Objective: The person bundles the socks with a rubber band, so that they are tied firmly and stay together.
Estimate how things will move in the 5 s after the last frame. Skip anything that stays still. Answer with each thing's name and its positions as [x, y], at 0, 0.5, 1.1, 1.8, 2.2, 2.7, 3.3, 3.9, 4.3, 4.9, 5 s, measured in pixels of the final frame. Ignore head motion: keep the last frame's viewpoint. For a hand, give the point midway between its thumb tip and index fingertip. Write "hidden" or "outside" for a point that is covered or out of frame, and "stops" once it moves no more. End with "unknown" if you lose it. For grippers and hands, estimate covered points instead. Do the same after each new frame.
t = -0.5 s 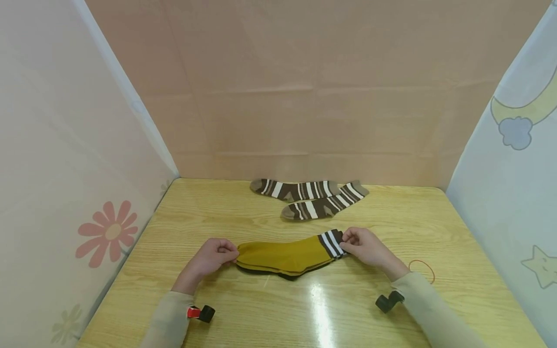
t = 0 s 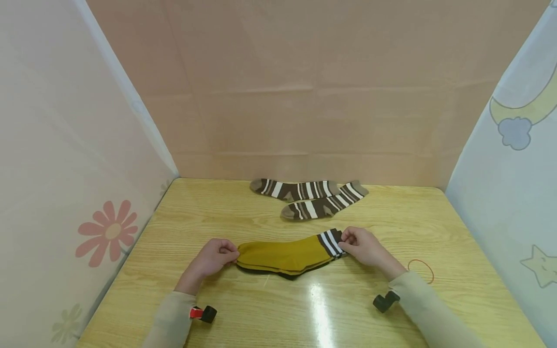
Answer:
left hand: [240, 258] [242, 257] [244, 255] [245, 248] [249, 231] [276, 219] [288, 214] [288, 218] stops
right hand: [346, 246] [346, 245] [346, 239] [345, 235] [349, 225] [364, 208] [370, 199] [369, 192] stops

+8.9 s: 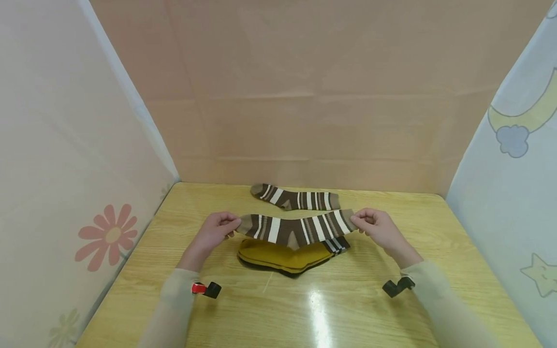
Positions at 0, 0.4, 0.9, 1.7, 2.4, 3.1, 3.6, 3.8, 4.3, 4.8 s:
brown and white striped sock: [294, 231] [293, 239] [294, 244] [294, 248] stops
left hand: [243, 223] [240, 232] [239, 239] [243, 248] [244, 251] [243, 253] [243, 251] [243, 251] [240, 232] [246, 213]
right hand: [359, 221] [354, 230] [356, 232] [354, 239] [351, 239] [351, 241] [351, 242] [349, 240] [351, 232] [351, 217]

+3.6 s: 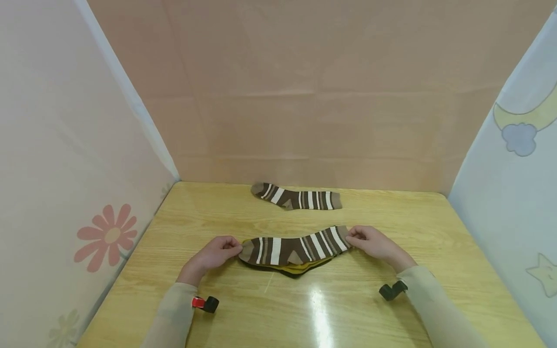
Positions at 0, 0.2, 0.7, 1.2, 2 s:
left hand: [243, 252] [243, 252] [241, 232] [247, 213] [253, 200]
right hand: [352, 242] [351, 240] [353, 232] [353, 217] [350, 204]

